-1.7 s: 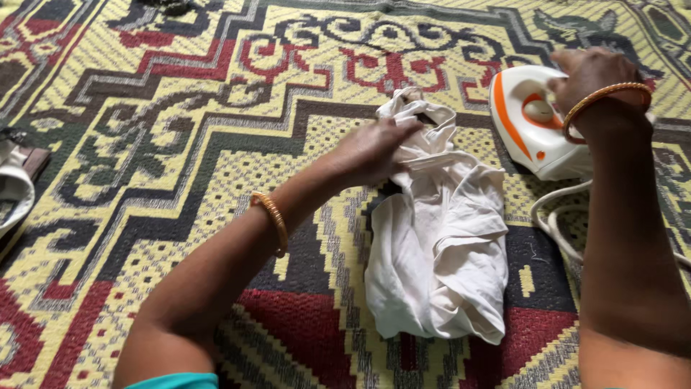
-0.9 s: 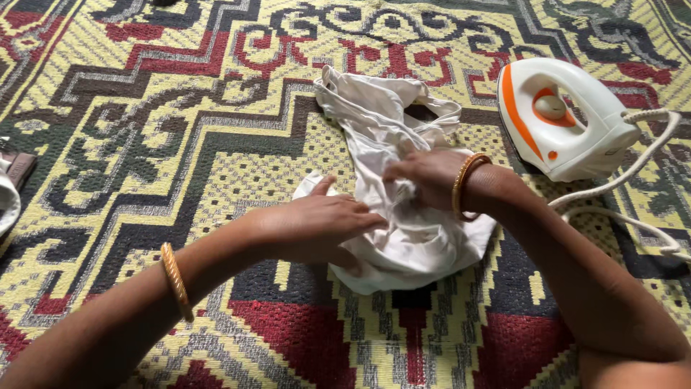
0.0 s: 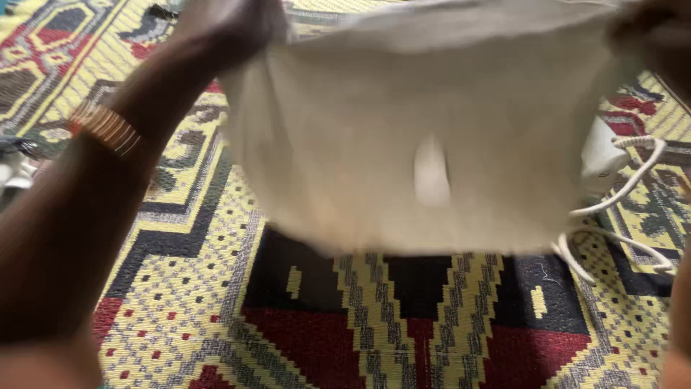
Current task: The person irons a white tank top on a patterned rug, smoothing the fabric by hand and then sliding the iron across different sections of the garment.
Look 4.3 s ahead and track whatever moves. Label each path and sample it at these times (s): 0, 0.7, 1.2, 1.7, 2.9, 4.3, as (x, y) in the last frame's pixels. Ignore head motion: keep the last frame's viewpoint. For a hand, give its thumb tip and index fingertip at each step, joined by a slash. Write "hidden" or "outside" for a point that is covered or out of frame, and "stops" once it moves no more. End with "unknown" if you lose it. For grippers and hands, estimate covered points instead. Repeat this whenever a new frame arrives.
white tank top: (416, 135) (379, 114) (372, 152) (367, 156) (367, 156) (387, 149)
left hand: (298, 79)/(289, 65) (225, 140)/(216, 152) (228, 241)/(263, 228) (274, 194)/(278, 169) (473, 268)/(498, 255) (300, 170)/(304, 128)
right hand: (609, 47)/(605, 36) (572, 200)/(569, 190) (578, 261)/(561, 239) (630, 132)/(640, 131) (528, 89)/(527, 78) (540, 162)/(542, 176)

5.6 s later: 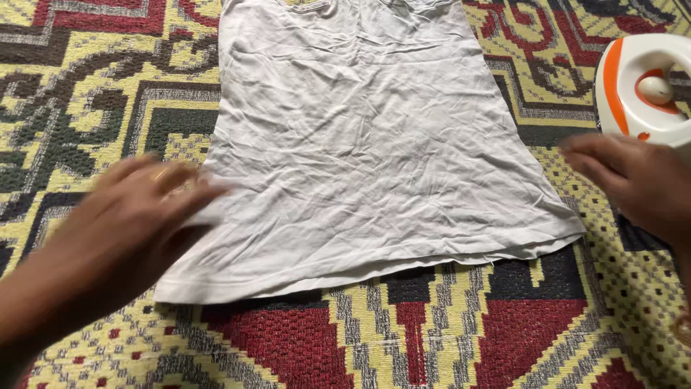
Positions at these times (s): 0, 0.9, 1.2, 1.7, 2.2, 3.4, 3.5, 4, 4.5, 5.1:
white tank top: (365, 140) (365, 140) (365, 140) (365, 140) (356, 132) (367, 126) stops
white and orange iron: (653, 95) (653, 95) (653, 95) (653, 95) (653, 95) (653, 95) (659, 99) (664, 103) (603, 178) (466, 190)
left hand: (219, 243)/(237, 199) (286, 178)/(252, 129) (367, 189)/(355, 142) (313, 123)/(299, 83) (238, 66)/(220, 58) (357, 150)/(347, 103) stops
right hand: (571, 160)/(569, 151) (482, 174)/(504, 128) (390, 204)/(393, 140) (593, 67)/(630, 30) (479, 91)/(490, 88) (588, 100)/(637, 52) (611, 99)/(655, 54) (646, 142)/(643, 110) (647, 195)/(587, 171) (492, 202)/(440, 157)

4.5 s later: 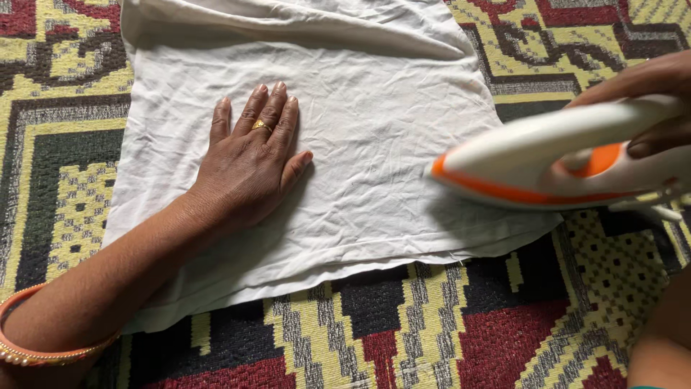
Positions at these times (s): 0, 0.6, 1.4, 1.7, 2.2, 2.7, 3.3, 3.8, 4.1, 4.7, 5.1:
white and orange iron: (572, 157) (427, 206) (455, 212) (507, 215) (510, 161) (513, 136) (510, 121) (505, 144) (522, 207) (447, 116) (464, 207)
left hand: (304, 155)/(288, 100) (303, 153)/(287, 101) (301, 149)/(285, 98) (304, 146)/(282, 95) (298, 138)/(267, 86) stops
right hand: (616, 172)/(556, 148) (457, 210)/(397, 162) (500, 214)/(434, 180) (544, 204)/(494, 180) (520, 135)/(511, 84) (521, 108)/(525, 42) (525, 100)/(531, 35) (510, 126)/(520, 57) (528, 191)/(523, 121) (438, 92)/(448, 35) (465, 190)/(463, 116)

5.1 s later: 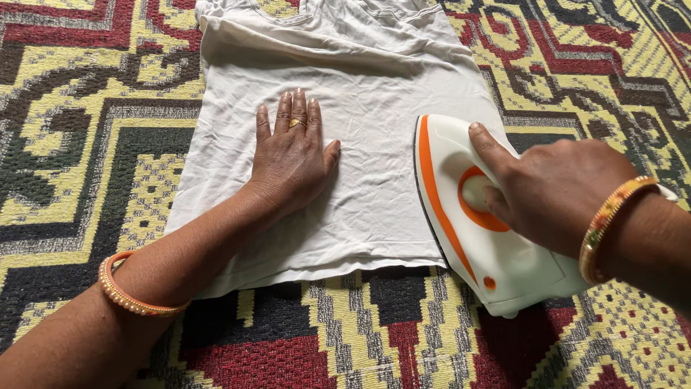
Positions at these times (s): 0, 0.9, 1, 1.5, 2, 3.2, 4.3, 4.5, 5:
white and orange iron: (491, 211) (452, 184) (455, 204) (423, 118) (437, 193) (428, 202) (504, 94) (462, 84) (498, 85)
left hand: (334, 143)/(309, 100) (334, 144)/(307, 100) (334, 143)/(306, 99) (332, 143)/(303, 99) (330, 143)/(299, 98) stops
right hand: (490, 198)/(489, 135) (443, 163)/(469, 135) (440, 188)/(459, 129) (417, 81)/(446, 72) (424, 175)/(442, 120) (419, 173)/(423, 112) (517, 76)/(513, 48) (452, 71)/(465, 37) (488, 72)/(502, 39)

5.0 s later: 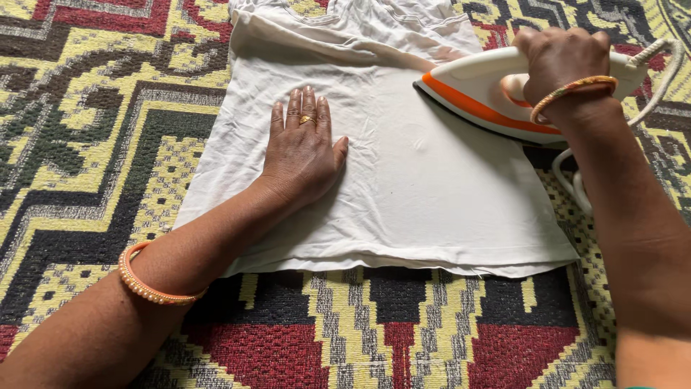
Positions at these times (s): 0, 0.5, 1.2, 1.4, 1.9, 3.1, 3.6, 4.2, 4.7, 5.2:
white and orange iron: (518, 95) (482, 102) (495, 189) (471, 151) (438, 196) (441, 204) (428, 119) (437, 169) (431, 126) (435, 162)
right hand: (508, 82)/(525, 50) (469, 96)/(483, 65) (515, 167)/(484, 136) (474, 116)/(451, 73) (433, 160)/(453, 123) (437, 168)/(446, 114) (442, 89)/(454, 71) (437, 135)/(463, 125) (448, 93)/(460, 78) (436, 125)/(460, 118)

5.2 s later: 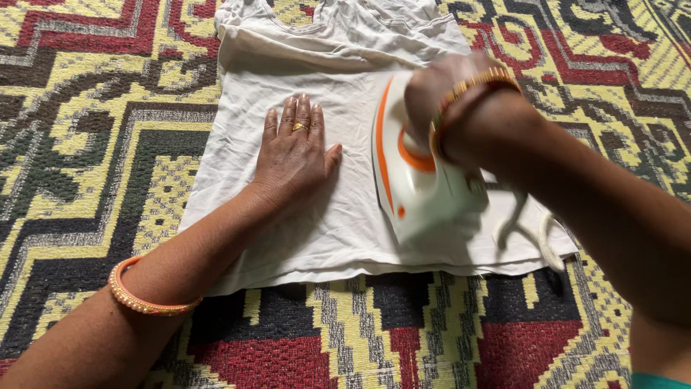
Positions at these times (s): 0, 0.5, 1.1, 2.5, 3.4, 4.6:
white and orange iron: (425, 160) (459, 128) (504, 99) (478, 81) (468, 91) (467, 81)
right hand: (424, 124)/(446, 116) (443, 103)/(452, 70) (504, 90)/(515, 64) (469, 74)/(480, 33) (462, 94)/(461, 54) (501, 67)/(494, 26)

